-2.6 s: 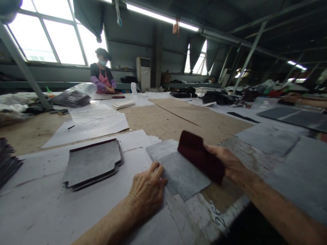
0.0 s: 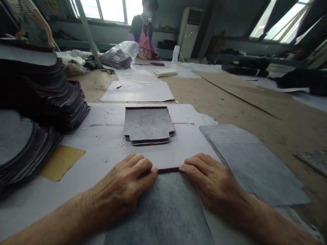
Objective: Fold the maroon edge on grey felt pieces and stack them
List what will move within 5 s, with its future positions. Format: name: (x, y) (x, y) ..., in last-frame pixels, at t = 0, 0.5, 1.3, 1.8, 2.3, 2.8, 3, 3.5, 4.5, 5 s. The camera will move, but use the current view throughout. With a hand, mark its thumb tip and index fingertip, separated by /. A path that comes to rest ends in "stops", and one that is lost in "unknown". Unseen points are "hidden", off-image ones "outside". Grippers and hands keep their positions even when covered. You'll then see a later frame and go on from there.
grey felt piece with maroon back: (161, 214) (161, 217) (146, 224) (138, 221) (136, 224) (136, 218) (136, 218) (136, 217) (141, 207) (152, 192)
left hand: (147, 175)/(160, 174) (147, 176)/(160, 175) (123, 177)/(140, 178) (128, 183)/(136, 180) (108, 179)/(123, 177) (102, 192)/(118, 187) (99, 211)/(113, 201) (99, 212)/(116, 201) (119, 197)/(130, 195) unknown
right hand: (189, 173)/(179, 171) (204, 170)/(187, 166) (168, 182)/(152, 173) (153, 184)/(143, 178) (145, 183)/(132, 175) (150, 186)/(124, 176) (151, 185)/(122, 174) (148, 181)/(118, 179) (159, 190)/(157, 198) (194, 168)/(204, 179)

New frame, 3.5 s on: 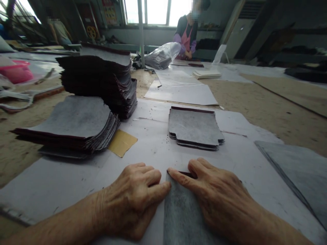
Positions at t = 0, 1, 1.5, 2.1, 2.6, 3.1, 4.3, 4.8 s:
grey felt piece with maroon back: (188, 216) (193, 208) (220, 199) (192, 131) (183, 129) (198, 125) stops
left hand: (158, 198)/(169, 194) (181, 192)/(188, 194) unknown
right hand: (200, 186)/(170, 174) (222, 201)/(218, 208) (287, 194)/(301, 212) (213, 107)/(216, 112) (212, 107)/(211, 109) (323, 177)/(319, 178) unknown

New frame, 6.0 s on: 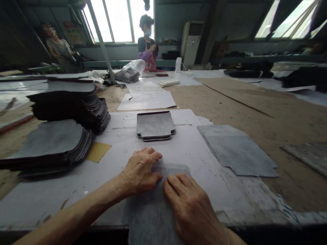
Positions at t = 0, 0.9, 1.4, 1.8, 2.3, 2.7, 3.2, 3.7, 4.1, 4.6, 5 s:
grey felt piece with maroon back: (154, 208) (158, 180) (160, 177) (163, 175) (164, 174) (163, 175) (159, 178) (149, 179) (142, 174) (131, 169) (130, 169)
left hand: (157, 172)/(161, 159) (157, 163)/(167, 164) (156, 162)/(168, 164) (156, 162)/(168, 164) (155, 162)/(168, 164) (156, 162)/(168, 165) (156, 164)/(168, 166) (144, 158)/(156, 161) (143, 161)/(155, 164) (134, 158)/(145, 161) (136, 161)/(144, 164)
right hand: (175, 197)/(162, 190) (182, 166)/(175, 165) (185, 171)/(178, 169) (192, 169)/(182, 168) (195, 169)/(187, 164) (197, 170)/(187, 164) (181, 168)/(172, 164) (180, 170)/(170, 162) (168, 164)/(162, 161) (158, 163)/(151, 159) (156, 163)/(148, 160)

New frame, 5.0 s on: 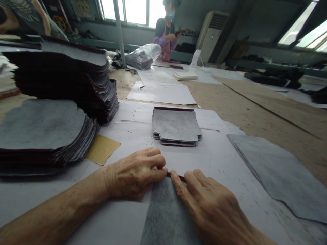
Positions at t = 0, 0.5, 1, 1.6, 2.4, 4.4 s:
grey felt piece with maroon back: (171, 216) (171, 212) (169, 213) (171, 217) (170, 186) (178, 126)
left hand: (157, 176)/(166, 180) (146, 183)/(159, 186) (146, 184)/(156, 189) (148, 184)/(156, 189) (162, 159)/(157, 167) (189, 121)/(187, 116)
right hand: (189, 187)/(172, 176) (182, 182)/(163, 174) (181, 181)/(160, 169) (183, 181)/(159, 173) (194, 173)/(192, 180) (278, 178)/(280, 176)

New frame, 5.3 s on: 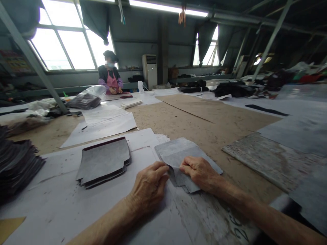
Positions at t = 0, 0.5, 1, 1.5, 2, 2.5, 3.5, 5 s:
grey felt piece with maroon back: (189, 167) (192, 178) (197, 199) outside outside outside outside outside
left hand: (165, 174)/(171, 171) (169, 172)/(171, 164) (142, 159)/(152, 174) (81, 231)/(94, 218) (87, 218)/(95, 220) (76, 224)/(92, 227) (81, 222)/(101, 218) (85, 221)/(102, 220)

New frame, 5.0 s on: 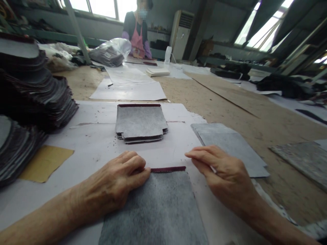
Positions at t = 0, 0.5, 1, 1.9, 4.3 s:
grey felt piece with maroon back: (156, 211) (137, 214) (136, 214) (131, 208) (153, 161)
left hand: (138, 174)/(152, 178) (130, 170)/(146, 167) (119, 173)/(134, 178) (107, 171)/(124, 174) (109, 129)/(106, 149)
right hand: (195, 159)/(183, 158) (168, 179)/(154, 174) (168, 178)/(148, 169) (149, 182)/(128, 171) (191, 123)/(197, 135)

